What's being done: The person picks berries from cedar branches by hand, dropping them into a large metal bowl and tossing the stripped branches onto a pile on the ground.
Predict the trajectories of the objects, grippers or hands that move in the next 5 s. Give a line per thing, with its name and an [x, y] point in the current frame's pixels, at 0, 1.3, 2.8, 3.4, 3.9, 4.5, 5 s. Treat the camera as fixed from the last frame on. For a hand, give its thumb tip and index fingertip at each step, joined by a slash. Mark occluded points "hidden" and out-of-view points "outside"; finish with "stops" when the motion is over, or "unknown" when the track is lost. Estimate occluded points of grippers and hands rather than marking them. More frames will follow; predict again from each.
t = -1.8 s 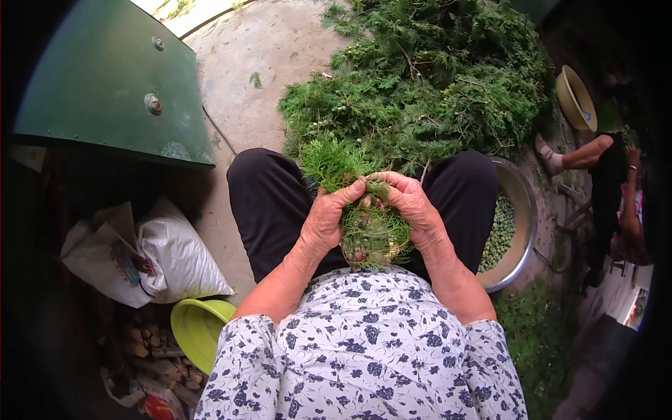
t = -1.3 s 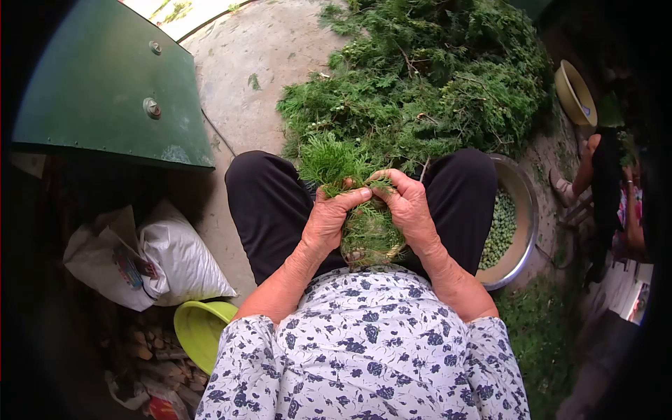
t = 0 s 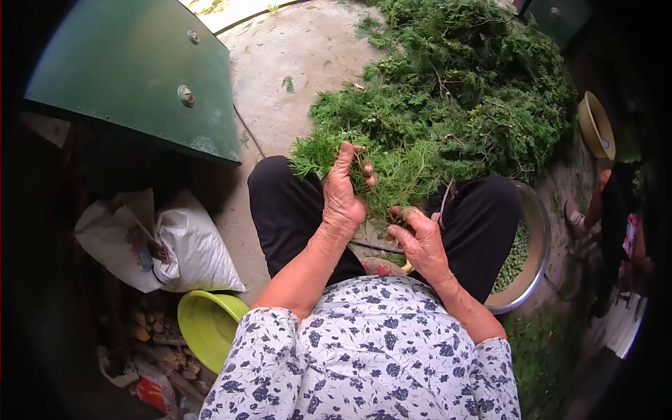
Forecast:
long-stemmed cedar branch with berries: hidden hidden [368, 131] [368, 131] [370, 133] [400, 125] [432, 105]
left hand: [343, 141]/[356, 150] [280, 55]/[283, 53] [291, 52]/[296, 51] [286, 53]/[292, 52] [288, 53]/[294, 52] [294, 52]/[299, 51] [366, 78]/[364, 82]
right hand: [393, 228]/[392, 213] outside [449, 120]/[450, 123] [376, 135]/[376, 134] [364, 137]/[367, 141] [430, 116]/[431, 117] [497, 81]/[496, 79]

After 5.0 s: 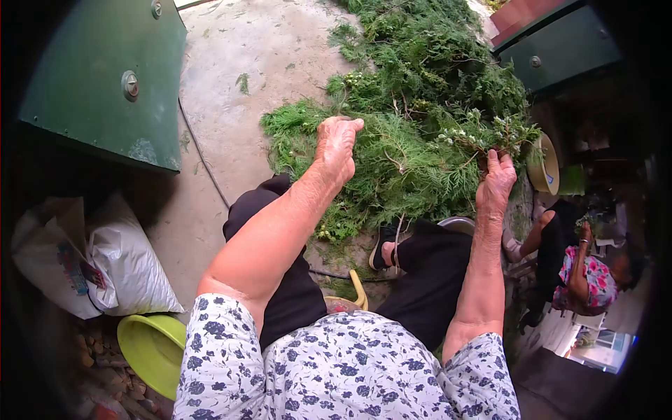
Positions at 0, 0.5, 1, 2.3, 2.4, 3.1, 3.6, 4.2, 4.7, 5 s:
long-stemmed cedar branch with berries: [420, 160] [419, 141] [430, 148] [390, 136] [396, 143] [413, 165] [418, 193] [398, 93] [415, 93] [419, 104]
left hand: [363, 118]/[353, 118] [381, 110]/[374, 107] [396, 99]/[395, 100] [330, 64]/[340, 88] [338, 75]/[341, 101] [409, 154]/[405, 154] [404, 237]/[410, 230] [405, 112]/[389, 118] [418, 119]/[407, 119] [424, 134]/[420, 127]
right hand: [490, 150]/[489, 147] [501, 151]/[499, 146] [512, 155]/[510, 148] [467, 152]/[471, 154] [460, 157]/[470, 160] [492, 153]/[486, 141] [440, 142]/[439, 135] [476, 139]/[468, 137] [458, 120]/[447, 123] [451, 124]/[450, 120]

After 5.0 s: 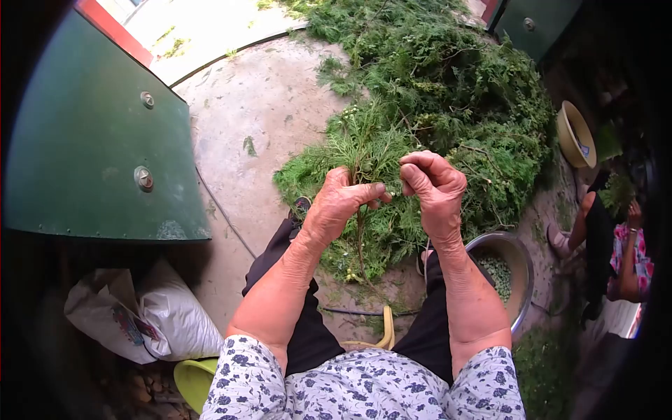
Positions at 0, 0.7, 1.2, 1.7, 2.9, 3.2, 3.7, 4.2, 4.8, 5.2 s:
long-stemmed cedar branch with berries: [362, 157] [370, 163] [369, 159] [366, 151] [363, 164] [373, 171] [380, 183] [375, 189] [335, 172] [348, 174]
left hand: [382, 186]/[382, 176] [387, 198]/[390, 176] [376, 171]/[385, 174] [367, 170]/[372, 162] [367, 168]/[365, 164] [376, 167]/[376, 164] [392, 181]/[388, 166] [382, 177]/[382, 167] [313, 141]/[320, 145] [329, 142]/[340, 148]
right hand: [404, 169]/[403, 164] [385, 176]/[389, 164] [385, 179]/[389, 167] [408, 161]/[403, 158] [384, 175]/[384, 166] [424, 150]/[417, 144] [407, 163]/[409, 154] [394, 173]/[386, 160] [432, 163]/[427, 155] [376, 180]/[373, 178]

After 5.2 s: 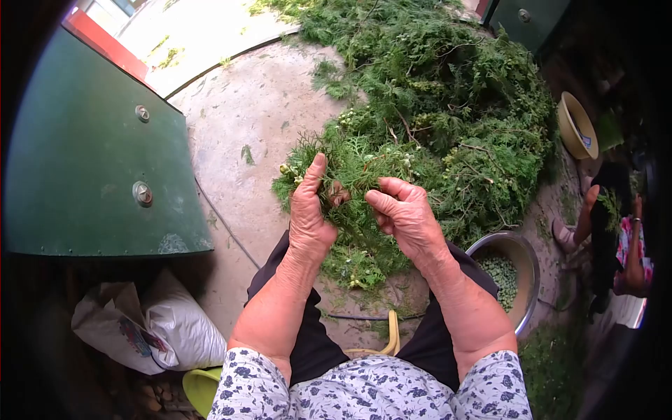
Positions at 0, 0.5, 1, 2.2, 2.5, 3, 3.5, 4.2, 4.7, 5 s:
long-stemmed cedar branch with berries: [341, 187] [355, 192] [363, 197] [371, 203] [370, 204] [368, 199] [374, 202] [376, 209] stops
handful of green cedar berries: hidden hidden hidden hidden hidden [405, 181] [408, 190] [417, 196] [412, 194] [410, 198]
left hand: [320, 155]/[332, 160] [360, 181]/[359, 177] [356, 178]/[365, 181] [367, 180]/[382, 184] [369, 182]/[378, 184] [366, 177]/[373, 180] [383, 187]/[387, 177] [387, 199]/[388, 182] [392, 199]/[390, 180] [394, 200]/[392, 183]
right hand: [371, 193]/[368, 190] [380, 204]/[366, 186] [387, 174]/[382, 164] [401, 166]/[390, 166] [394, 170]/[386, 172] [417, 162]/[407, 157] [403, 173]/[398, 171] [412, 166]/[398, 169] [416, 160]/[411, 165] [415, 166]/[405, 169]

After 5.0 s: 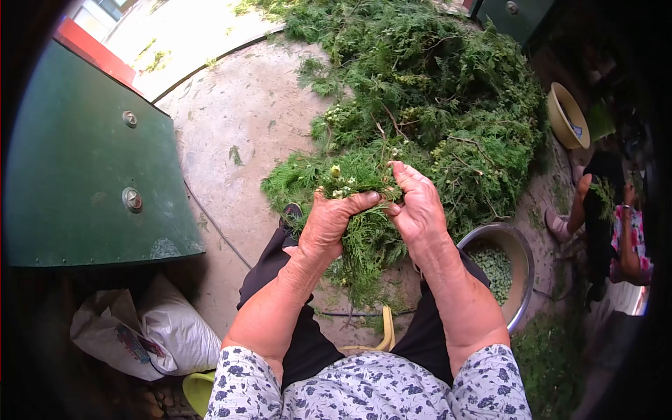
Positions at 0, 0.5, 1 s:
long-stemmed cedar branch with berries: [363, 208] [349, 209] [343, 217]
handful of green cedar berries: [396, 193] [420, 167] [479, 184]
left hand: [378, 196]/[376, 179] [346, 171]/[354, 176] [351, 170]/[353, 173]
right hand: [399, 161]/[390, 164] [432, 147]/[418, 146] [485, 163]/[474, 161]

